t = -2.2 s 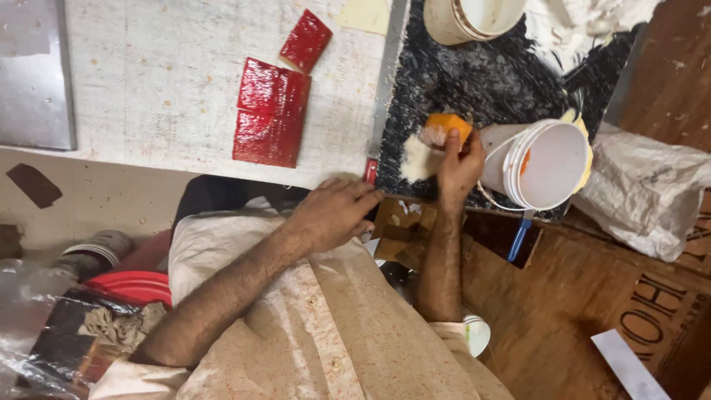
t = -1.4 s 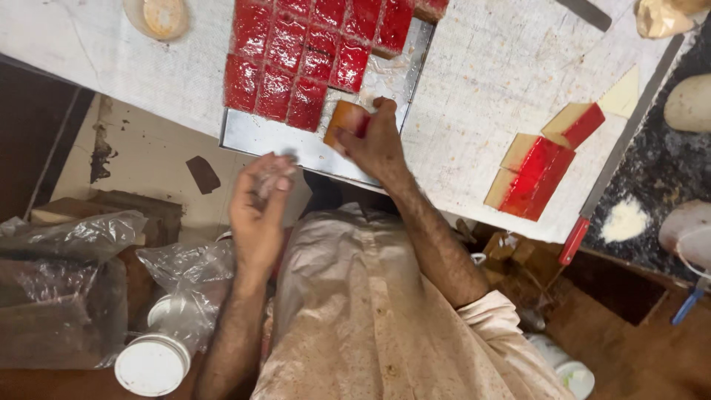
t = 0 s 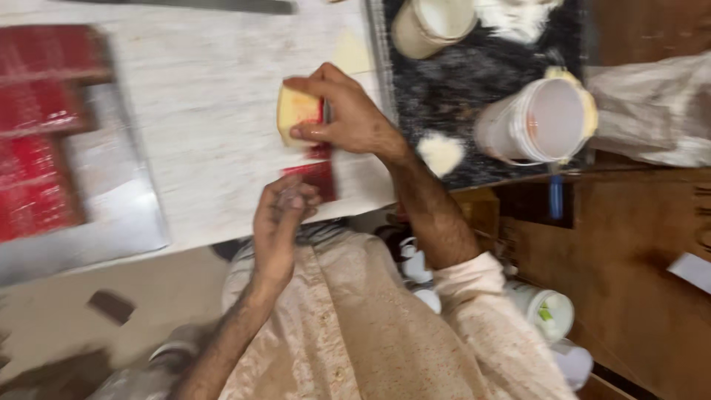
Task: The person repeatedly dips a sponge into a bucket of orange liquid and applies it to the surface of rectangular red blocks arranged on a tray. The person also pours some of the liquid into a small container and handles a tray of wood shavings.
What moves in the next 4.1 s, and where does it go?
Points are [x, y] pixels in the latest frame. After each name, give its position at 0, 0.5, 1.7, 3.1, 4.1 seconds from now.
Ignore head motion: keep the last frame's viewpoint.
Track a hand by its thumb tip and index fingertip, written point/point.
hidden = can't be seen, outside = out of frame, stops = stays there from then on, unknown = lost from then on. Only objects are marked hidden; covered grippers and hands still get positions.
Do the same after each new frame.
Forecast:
white plastic glaze bucket: [533, 122] [493, 129] [509, 148] [507, 128] [507, 128]
red-topped sponge cake piece: [301, 113] [559, 124] hidden [573, 105] [469, 116]
left hand: [300, 203]/[299, 183] [524, 147]/[494, 115] [517, 182]/[502, 138] [422, 171]/[418, 158] [372, 174]/[372, 164]
right hand: [299, 138]/[293, 90] [569, 120]/[573, 100] [498, 149]/[512, 126] [615, 95]/[577, 79] [457, 117]/[502, 95]

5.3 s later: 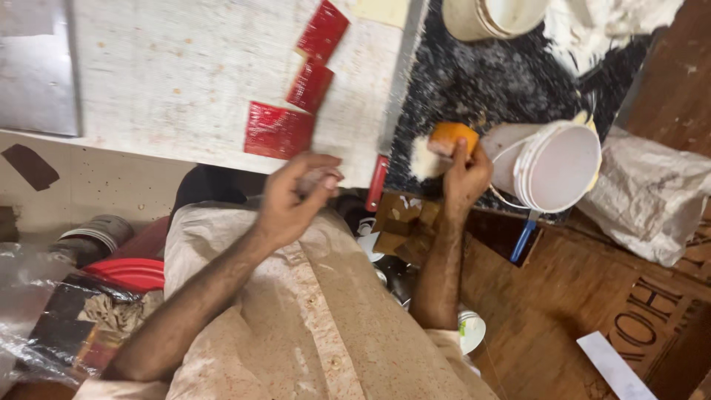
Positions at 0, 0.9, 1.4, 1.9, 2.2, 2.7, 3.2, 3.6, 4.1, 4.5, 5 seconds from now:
white plastic glaze bucket: [542, 164] [542, 164] [542, 164] [542, 164] [542, 164] [542, 164] [542, 164] [503, 165] [503, 169] [510, 169] [511, 170]
red-topped sponge cake piece: [452, 139] [30, 4] outside outside outside outside hidden hidden hidden hidden hidden
red-topped sponge cake piece: [262, 129] [262, 129] [262, 129] [262, 129] [262, 129] [266, 105] [606, 199] [497, 158] [513, 166] [510, 168] [506, 170]
left hand: [333, 178]/[338, 161] outside outside outside outside [97, 162]/[99, 152] [485, 204]/[466, 162] [489, 199]/[485, 151] [485, 202]/[486, 156] [487, 208]/[485, 162] [486, 204]/[480, 160]
right hand: [453, 147]/[468, 146] outside outside outside/[32, 5] outside [248, 117]/[236, 97] [652, 223]/[642, 183] [493, 167]/[515, 144] [526, 161]/[519, 147] [487, 167]/[497, 149] [525, 169]/[519, 152]

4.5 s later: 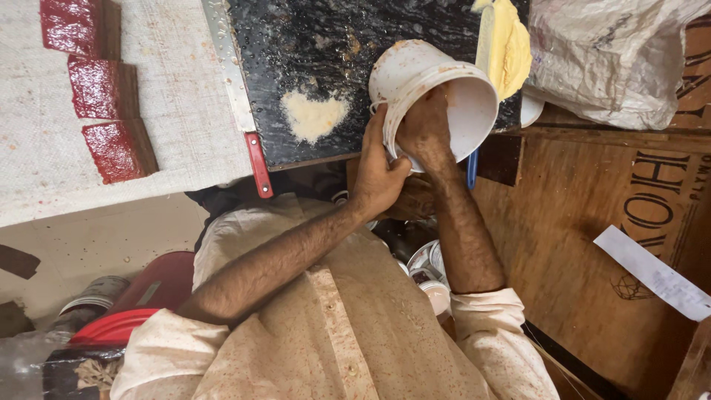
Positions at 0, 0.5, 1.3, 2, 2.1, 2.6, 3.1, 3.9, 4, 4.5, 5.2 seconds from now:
white plastic glaze bucket: [433, 100] [431, 102] [425, 74] [431, 73] stops
red-topped sponge cake piece: [424, 100] [420, 104] [458, 65] [455, 55] [457, 59] [336, 82] [324, 93] [317, 105] [336, 100] outside outside
left hand: [404, 159]/[382, 105] [402, 155]/[377, 104] [422, 111]/[398, 57] [229, 146]/[226, 132] [229, 146]/[227, 133] [223, 145]/[227, 133] [224, 146]/[230, 133] [203, 200]/[210, 178] [173, 214]/[174, 187] outside outside
right hand: [395, 109]/[402, 83] [427, 97]/[419, 78] [500, 50]/[466, 32] [499, 47]/[469, 34] [490, 46]/[459, 36] [299, 93]/[357, 61] [282, 90]/[332, 66] [297, 106]/[335, 92] [300, 105]/[347, 89] outside outside

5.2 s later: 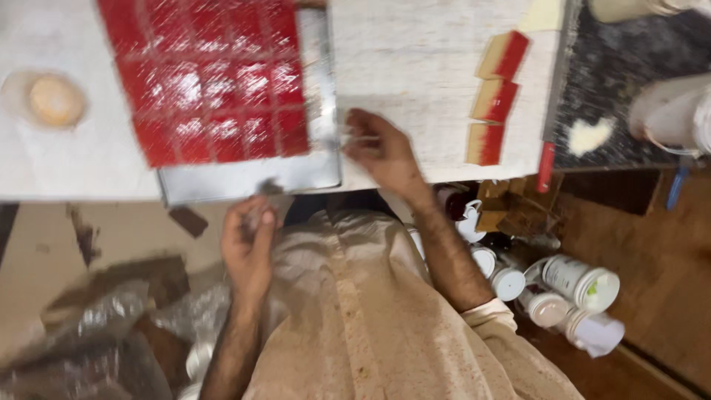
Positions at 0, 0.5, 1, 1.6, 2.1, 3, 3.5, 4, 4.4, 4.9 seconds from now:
white plastic glaze bucket: [674, 116] [674, 116] [643, 124] [648, 141] [647, 146] [645, 141] [649, 138] [655, 131] [662, 116] [674, 106]
red-topped sponge cake piece: [504, 56] [566, 57] outside [674, 138] [699, 139] outside outside outside outside outside
left hand: [268, 216]/[261, 203] [521, 203]/[523, 189] [702, 147]/[663, 106] [671, 174]/[676, 119] [666, 178]/[671, 127] [677, 168]/[672, 119] [684, 165]/[674, 114] [694, 155]/[676, 106] outside/[696, 87] [599, 144]/[596, 122]
right hand: [350, 149]/[363, 106] [559, 57]/[581, 26] outside [671, 138]/[668, 121] [635, 158]/[662, 127] outside outside outside outside outside

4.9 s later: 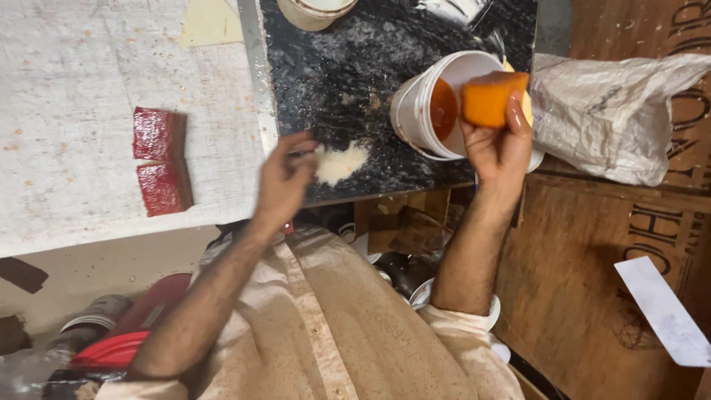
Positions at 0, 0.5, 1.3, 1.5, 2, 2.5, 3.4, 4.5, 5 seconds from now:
red-topped sponge cake piece: [493, 100] [451, 124] [359, 156] [344, 143] [347, 143] [344, 132] outside outside outside
left hand: [309, 161]/[307, 134] [261, 183]/[264, 171] [262, 190]/[267, 176] [261, 191]/[266, 177] [263, 189]/[268, 174] [248, 213]/[250, 191] outside outside outside
right hand: [516, 99]/[505, 80] [460, 122]/[480, 104] [353, 148]/[411, 137] [338, 135]/[393, 126] [351, 138]/[399, 123] [347, 132]/[383, 127] outside outside [128, 126]/[167, 98]

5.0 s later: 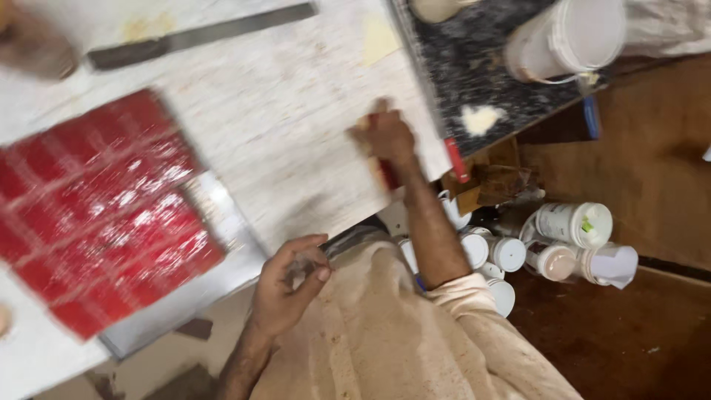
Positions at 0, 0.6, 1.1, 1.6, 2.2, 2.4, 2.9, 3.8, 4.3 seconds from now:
white plastic glaze bucket: [567, 39] [544, 68] [540, 73] [546, 93] stops
red-topped sponge cake piece: [372, 129] [664, 68] [574, 63] [554, 94] [545, 98] [546, 93] [571, 83] [560, 92] [554, 96]
left hand: [325, 272]/[321, 241] [597, 75]/[552, 60] [589, 77]/[559, 44] [573, 111]/[571, 67] [568, 111]/[563, 68] stops
right hand: [356, 134]/[377, 106] [697, 53]/[701, 32] [585, 69]/[598, 34] [561, 82]/[569, 66] [547, 99]/[567, 68] [547, 95]/[569, 70] [596, 68]/[583, 61] [545, 107]/[561, 72] [572, 79]/[562, 75]

